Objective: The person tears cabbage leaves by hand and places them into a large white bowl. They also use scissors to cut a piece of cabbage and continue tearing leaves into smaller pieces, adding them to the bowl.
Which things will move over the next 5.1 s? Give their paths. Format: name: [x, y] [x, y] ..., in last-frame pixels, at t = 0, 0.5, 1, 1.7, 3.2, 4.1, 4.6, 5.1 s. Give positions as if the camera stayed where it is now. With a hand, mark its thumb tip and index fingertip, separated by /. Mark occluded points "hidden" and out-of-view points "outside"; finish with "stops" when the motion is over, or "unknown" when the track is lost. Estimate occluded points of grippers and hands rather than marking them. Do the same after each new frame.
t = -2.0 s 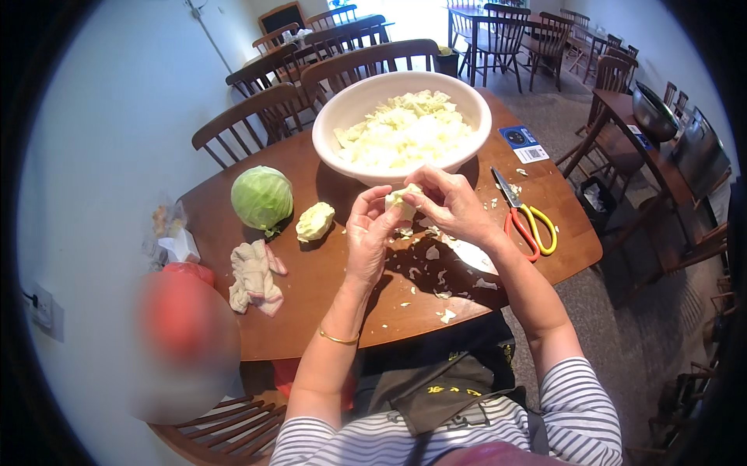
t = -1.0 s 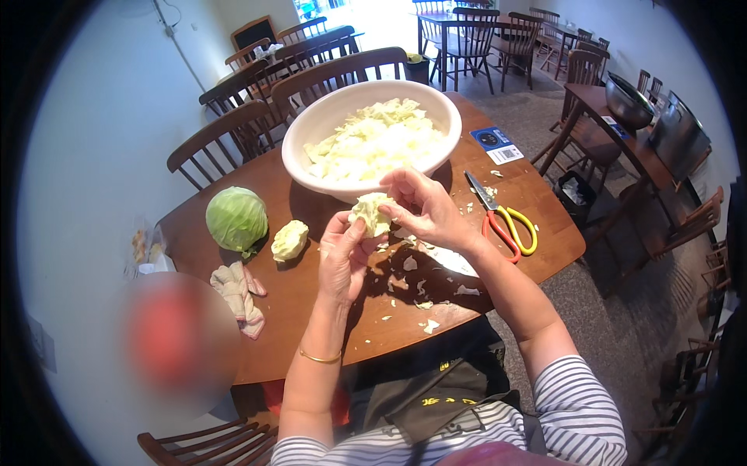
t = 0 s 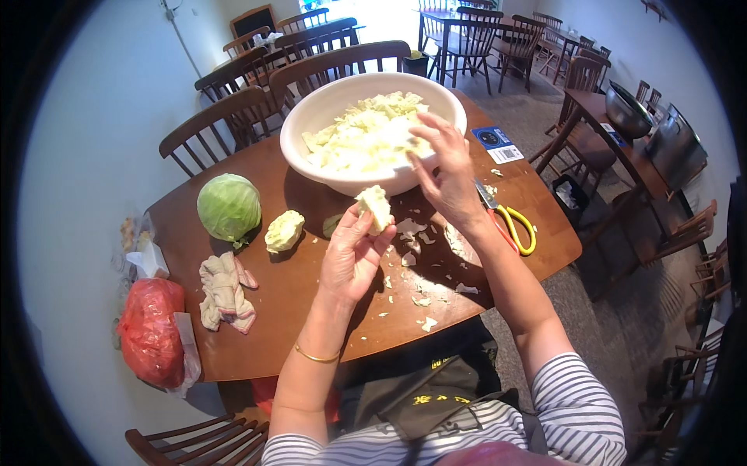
small pale cabbage piece: [375, 207] [380, 213] [377, 218] [373, 202] [361, 227] [337, 233] [358, 240] [371, 240]
left hand: [364, 214]/[369, 200] [365, 217]/[370, 204] [367, 218]/[370, 205] [359, 208]/[367, 193] [378, 221]/[379, 217] [329, 201]/[334, 202] [356, 206]/[368, 206] [363, 217]/[378, 202]
right hand: [421, 155]/[424, 132] [391, 205]/[383, 202] [393, 200]/[387, 205] [439, 154]/[435, 131] [385, 225]/[393, 245] [388, 204]/[381, 196] [379, 214]/[374, 198] [411, 146]/[402, 121]

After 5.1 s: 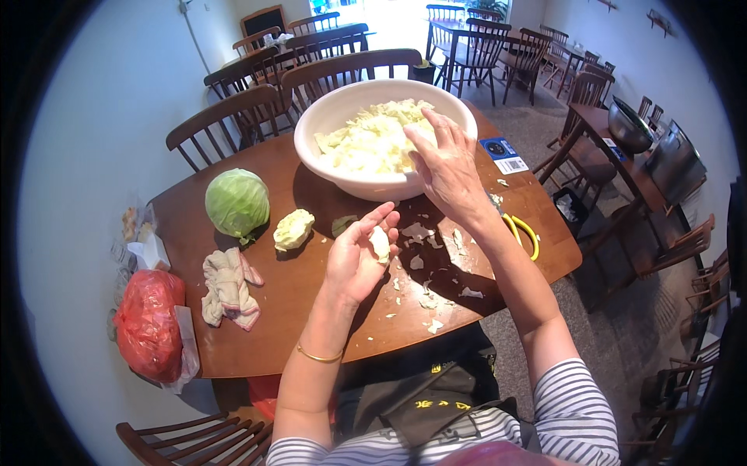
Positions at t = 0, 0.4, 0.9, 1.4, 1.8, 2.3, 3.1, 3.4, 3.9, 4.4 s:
small pale cabbage piece: [379, 243] [369, 220] [382, 217] [382, 215] [385, 218] [382, 220] [387, 224] [390, 232] [381, 219] [373, 221]
left hand: [373, 220]/[388, 207] [351, 208]/[356, 197] [375, 214]/[374, 207] [368, 212]/[374, 209] [379, 216]/[380, 209] [378, 216]/[378, 209] [376, 220]/[382, 212] [387, 228]/[384, 222] [369, 217]/[369, 209] [369, 216]/[367, 209]
right hand: [423, 153]/[416, 129] [375, 232]/[377, 212] [389, 215]/[393, 212] [397, 211]/[395, 209] [394, 211]/[393, 210] [392, 218]/[394, 215] [405, 192]/[395, 197] [387, 221]/[391, 223] [400, 195]/[392, 209] [381, 219]/[378, 239]

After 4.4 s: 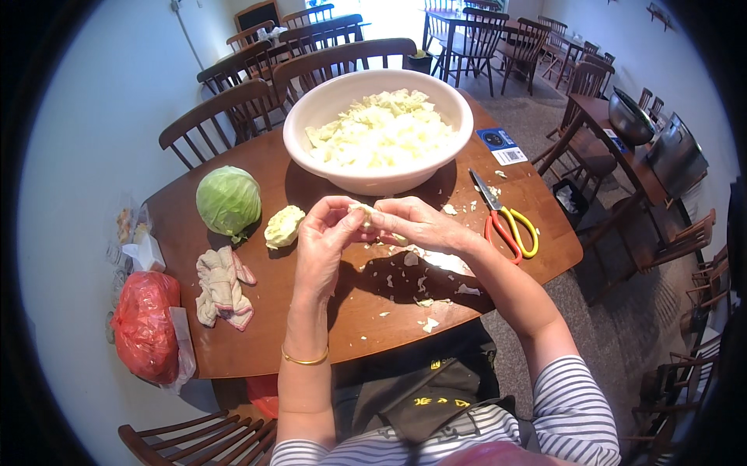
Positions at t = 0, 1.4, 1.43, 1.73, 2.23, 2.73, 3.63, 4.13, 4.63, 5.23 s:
small pale cabbage piece: [364, 217] [369, 216] [370, 212] [388, 191] hidden hidden hidden hidden hidden hidden
pale yellow cabbage heart: [284, 226] [284, 226] [284, 226] [284, 226] [295, 224] [306, 222] [357, 208] [391, 227] [368, 217] [371, 217]
left hand: [359, 211]/[358, 204] [341, 201]/[352, 217] [338, 199]/[348, 215] [383, 215]/[379, 222] [287, 201]/[277, 187] [316, 226]/[293, 214] [339, 210]/[361, 189] [386, 228]/[384, 199] [352, 203]/[362, 193] [352, 202]/[365, 194]
right hand: [371, 215]/[370, 234] [375, 224]/[377, 227] [379, 217]/[376, 225] [394, 187]/[378, 204] [417, 105]/[414, 96] [393, 180]/[383, 168] [397, 185]/[382, 179] [408, 152]/[408, 138] [379, 198]/[372, 190] [426, 135]/[417, 126]

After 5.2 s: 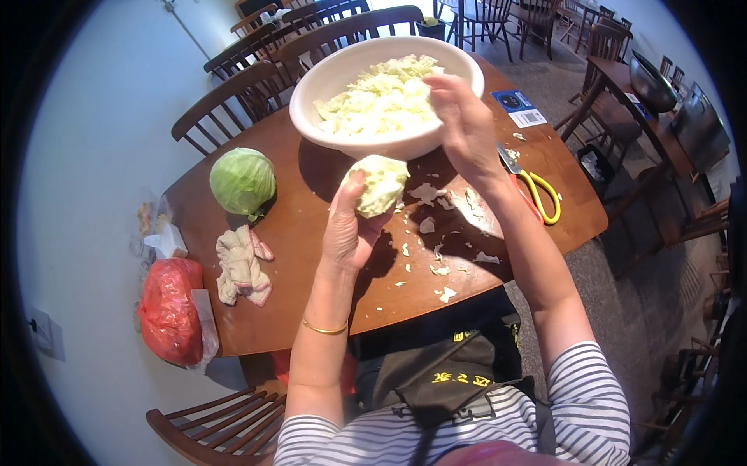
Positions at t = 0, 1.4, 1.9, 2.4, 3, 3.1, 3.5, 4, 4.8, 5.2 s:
pale yellow cabbage heart: [377, 185] [389, 195] [370, 194] [368, 193] [361, 199] [370, 193] [369, 198] [368, 203] [358, 196] [357, 197]
left hand: [357, 172]/[371, 163] [376, 175]/[388, 167] [358, 170]/[377, 164] [360, 172]/[366, 167] [341, 177]/[367, 165] [351, 174]/[373, 163] [332, 167]/[375, 170] [349, 165]/[364, 180] [324, 165]/[348, 164] [323, 167]/[350, 168]
right hand: [426, 98]/[418, 90] [402, 131]/[395, 110] [380, 183]/[367, 164] [380, 175]/[384, 168] [437, 114]/[416, 118] [435, 103]/[424, 96] [373, 195]/[376, 164] [371, 179]/[374, 181] [374, 166]/[374, 174] [367, 179]/[369, 178]

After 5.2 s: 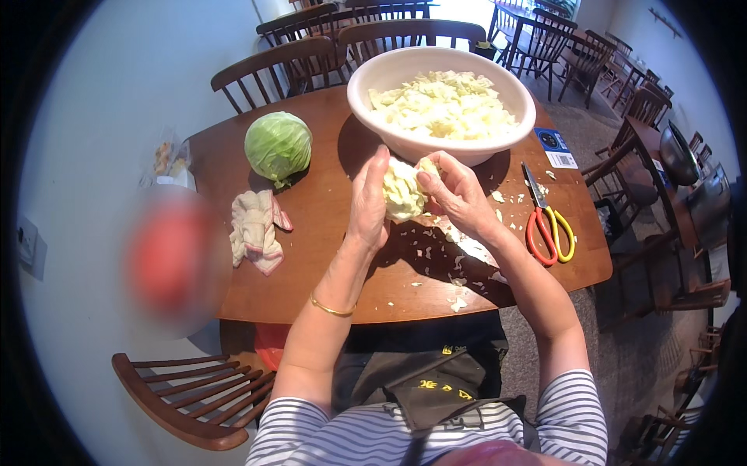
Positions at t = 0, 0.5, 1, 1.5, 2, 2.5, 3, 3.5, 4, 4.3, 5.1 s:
pale yellow cabbage heart: [403, 190] [395, 188] [402, 197] [403, 200] [399, 187] [395, 185] [384, 190] [395, 184] stops
left hand: [378, 151]/[401, 160] [370, 147]/[406, 159] [380, 152]/[408, 167] [393, 160]/[411, 174] [373, 145]/[402, 160] [379, 155]/[392, 161] [369, 154]/[399, 164] [375, 155]/[404, 156] [371, 157]/[388, 157] [374, 156]/[391, 159] [367, 155]/[382, 159]
right hand: [419, 175]/[418, 175] [494, 130]/[480, 119] [409, 195]/[417, 172] [422, 178]/[415, 176] [472, 132]/[477, 105] [410, 189]/[413, 172] [462, 156]/[437, 159] [422, 179]/[428, 150] [399, 200]/[405, 169] [412, 192]/[412, 170] [410, 187]/[412, 177]

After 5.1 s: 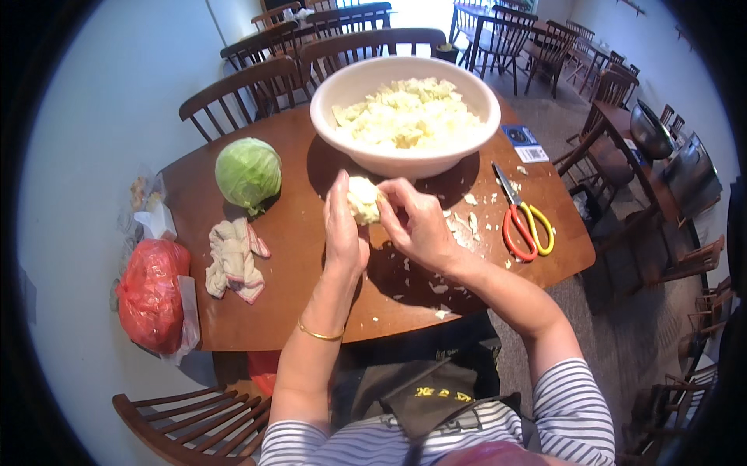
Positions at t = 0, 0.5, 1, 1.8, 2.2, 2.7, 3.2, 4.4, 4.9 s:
pale yellow cabbage heart: [362, 199] [363, 207] [383, 209] [381, 218] [378, 218] [380, 213] [374, 217] stops
left hand: [335, 177]/[350, 178] [348, 175]/[369, 179] [370, 176]/[397, 192] [362, 179]/[388, 184] [364, 181]/[385, 186] [356, 179]/[380, 186] [352, 180]/[373, 188] stops
right hand: [380, 204]/[382, 194] [381, 211]/[377, 211] [446, 139]/[440, 119] [388, 208]/[377, 189] [382, 219]/[375, 191] [377, 215]/[371, 184] [377, 212]/[365, 183] [379, 203]/[377, 188] [377, 205]/[374, 194]

